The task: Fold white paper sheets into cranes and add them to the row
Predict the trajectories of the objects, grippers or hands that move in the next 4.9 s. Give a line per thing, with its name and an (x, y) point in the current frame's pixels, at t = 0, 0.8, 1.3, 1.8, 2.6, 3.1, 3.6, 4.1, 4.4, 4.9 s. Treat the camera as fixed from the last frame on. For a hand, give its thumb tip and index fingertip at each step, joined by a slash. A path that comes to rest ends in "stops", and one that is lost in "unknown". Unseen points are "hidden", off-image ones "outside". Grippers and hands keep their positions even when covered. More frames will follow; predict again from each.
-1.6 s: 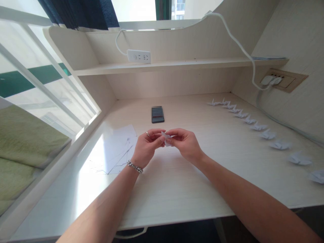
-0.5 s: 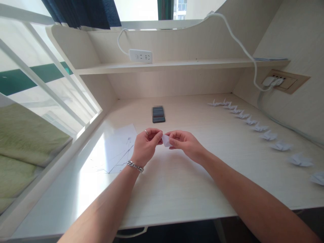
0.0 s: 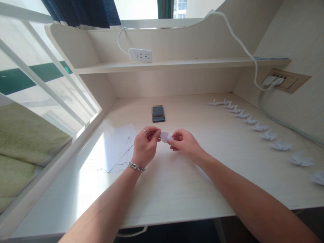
partly folded white paper crane: (166, 137) (165, 137) (165, 135) (167, 137) (159, 135) (164, 139) (169, 137) (169, 140) stops
left hand: (162, 132)/(160, 132) (167, 134)/(164, 137) (169, 137)/(166, 137) (171, 138)/(167, 135) (158, 130)/(156, 133) (165, 133)/(163, 140) (162, 131)/(163, 129) (167, 135)/(167, 133) (165, 134)/(167, 133) (164, 133)/(165, 133)
right hand: (167, 141)/(173, 138) (165, 141)/(170, 145) (164, 140)/(171, 145) (167, 135)/(169, 140) (167, 134)/(167, 141) (164, 139)/(166, 142) (169, 135)/(170, 140) stops

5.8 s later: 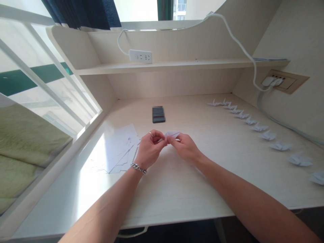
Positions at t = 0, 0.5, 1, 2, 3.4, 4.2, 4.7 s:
left hand: (169, 139)/(163, 139) (170, 140)/(164, 137) (169, 138)/(167, 145) (174, 143)/(171, 149) (171, 139)/(167, 141) (168, 138)/(165, 133) (168, 138)/(166, 133)
right hand: (166, 137)/(165, 140) (169, 133)/(170, 137) (166, 141)/(169, 138) (171, 131)/(173, 138) (170, 134)/(169, 139) (170, 136)/(167, 131) (169, 137)/(168, 133)

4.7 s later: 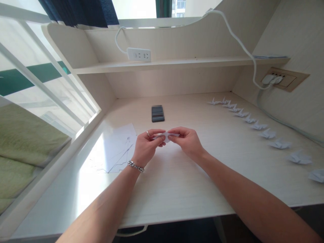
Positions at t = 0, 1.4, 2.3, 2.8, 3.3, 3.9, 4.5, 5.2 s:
partly folded white paper crane: (167, 137) (168, 141) (168, 143) (168, 143) (169, 144) (167, 143) stops
left hand: (167, 137)/(165, 133) (169, 138)/(167, 138) (168, 140)/(167, 139) (166, 140)/(167, 139) (168, 143)/(168, 141) (169, 139)/(167, 138) (165, 135)/(164, 134) (166, 138)/(164, 135)
right hand: (168, 136)/(168, 133) (167, 138)/(168, 137) (167, 140)/(167, 139) (169, 139)/(169, 138) stops

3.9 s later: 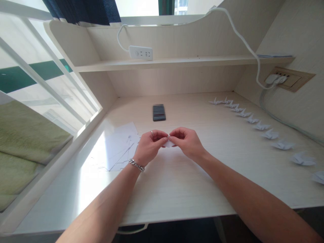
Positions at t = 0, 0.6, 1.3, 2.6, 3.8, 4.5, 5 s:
partly folded white paper crane: (169, 142) (167, 141) (167, 143) (169, 143) (167, 135) (169, 140) (168, 142)

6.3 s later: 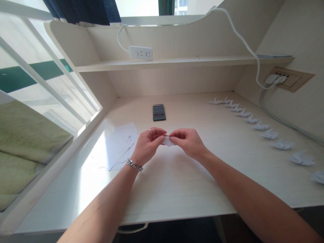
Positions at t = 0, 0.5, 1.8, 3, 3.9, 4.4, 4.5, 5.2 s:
partly folded white paper crane: (168, 140) (169, 141) (170, 143) (168, 143) (170, 144) (169, 141) (170, 137) (171, 134)
left hand: (167, 137)/(166, 134) (167, 138)/(165, 135) (169, 139)/(169, 141) (168, 139)/(167, 141) (166, 141)/(167, 145) (167, 137)/(167, 140) (169, 137)/(167, 138) (169, 135)/(166, 135)
right hand: (170, 138)/(168, 138) (170, 136)/(167, 136) (171, 139)/(171, 142) (171, 140)/(171, 143) (175, 141)/(173, 146) (171, 140)/(171, 145) (171, 136)/(171, 140) (170, 137)/(169, 139)

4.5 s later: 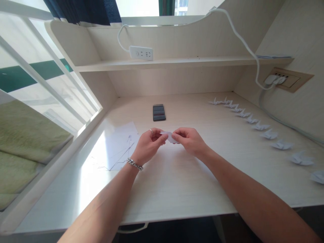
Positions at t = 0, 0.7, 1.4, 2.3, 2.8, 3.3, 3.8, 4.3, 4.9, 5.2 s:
right hand: (171, 136)/(171, 140) (170, 137)/(169, 139) (171, 135)/(170, 133) (170, 139)/(170, 137) (170, 140)/(170, 138) (170, 140)/(170, 138) (169, 138)/(169, 138) (169, 138)/(169, 137) stops

